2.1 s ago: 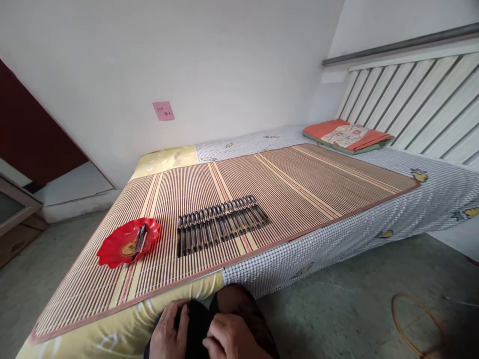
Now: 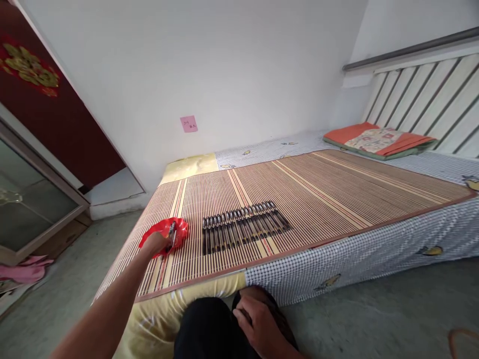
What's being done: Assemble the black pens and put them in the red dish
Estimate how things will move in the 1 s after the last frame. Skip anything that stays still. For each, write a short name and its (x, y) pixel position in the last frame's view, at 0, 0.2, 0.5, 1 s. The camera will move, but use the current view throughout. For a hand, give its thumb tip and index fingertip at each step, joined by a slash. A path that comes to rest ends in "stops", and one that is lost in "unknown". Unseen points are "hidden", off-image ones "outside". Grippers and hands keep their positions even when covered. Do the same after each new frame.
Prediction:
black pen (barrel): hidden (161, 237) (190, 273) (235, 321)
right hand: (238, 310)/(242, 321) (238, 309)/(242, 321) (237, 310)/(241, 323) (243, 298)/(241, 308)

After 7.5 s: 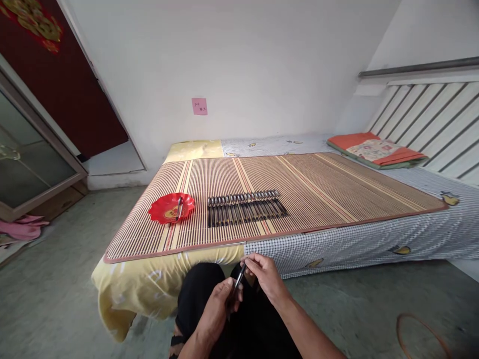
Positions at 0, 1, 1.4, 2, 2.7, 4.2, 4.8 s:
small silver pen tip: (245, 264) (243, 264) (251, 256) (251, 254) (257, 254) (249, 257) (245, 257)
left hand: (236, 277)/(241, 292) (236, 277)/(242, 291) (238, 279)/(243, 294) (238, 280)/(242, 294) (242, 286)/(236, 292) (241, 283)/(233, 292) (240, 282)/(234, 291)
right hand: (243, 258)/(240, 264) (242, 262)/(240, 265) (249, 254)/(247, 256) (248, 251)/(249, 252) (252, 251)/(253, 252) (248, 258)/(248, 262) (242, 259)/(241, 261)

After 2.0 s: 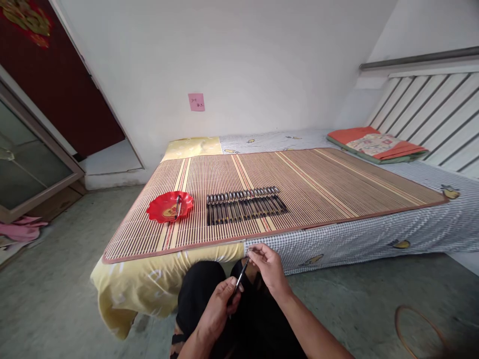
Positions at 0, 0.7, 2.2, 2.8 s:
right hand: (248, 249)/(249, 249) (252, 249)/(253, 250) (248, 256)/(247, 260) (242, 256)/(241, 259)

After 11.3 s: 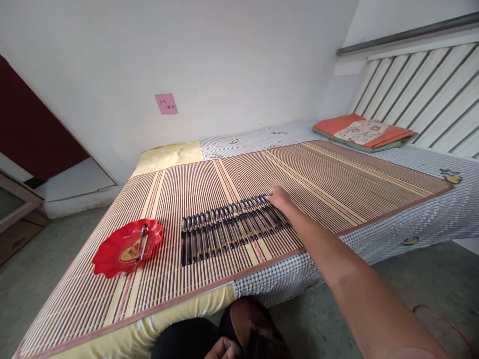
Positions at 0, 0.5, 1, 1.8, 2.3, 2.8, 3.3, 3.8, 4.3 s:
black pen (barrel): (143, 242) (143, 242) (143, 242) (143, 242) (143, 242) (137, 236) (212, 309) (250, 337) (254, 346)
black pen cap: hidden hidden hidden (140, 238) (140, 238) (136, 226) (210, 284) (255, 317) (261, 316)
right hand: (268, 198)/(269, 198) (268, 199)/(269, 200) (259, 226)/(258, 231) (254, 354)/outside (260, 318)/(260, 328) (262, 313)/(262, 324) (263, 313)/(262, 326) (255, 325)/(259, 329) (261, 315)/(264, 323)

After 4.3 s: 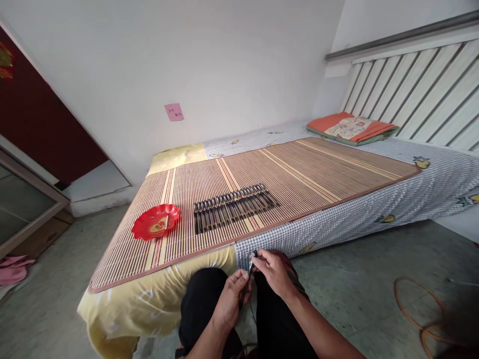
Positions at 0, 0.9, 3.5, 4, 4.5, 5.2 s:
black pen (barrel): (249, 276) (243, 275) hidden hidden hidden (236, 266)
black pen cap: (253, 258) (263, 248) (269, 184) (267, 184) stops
right hand: (253, 257)/(256, 265) (259, 251)/(257, 251) (265, 184)/(268, 184) unknown

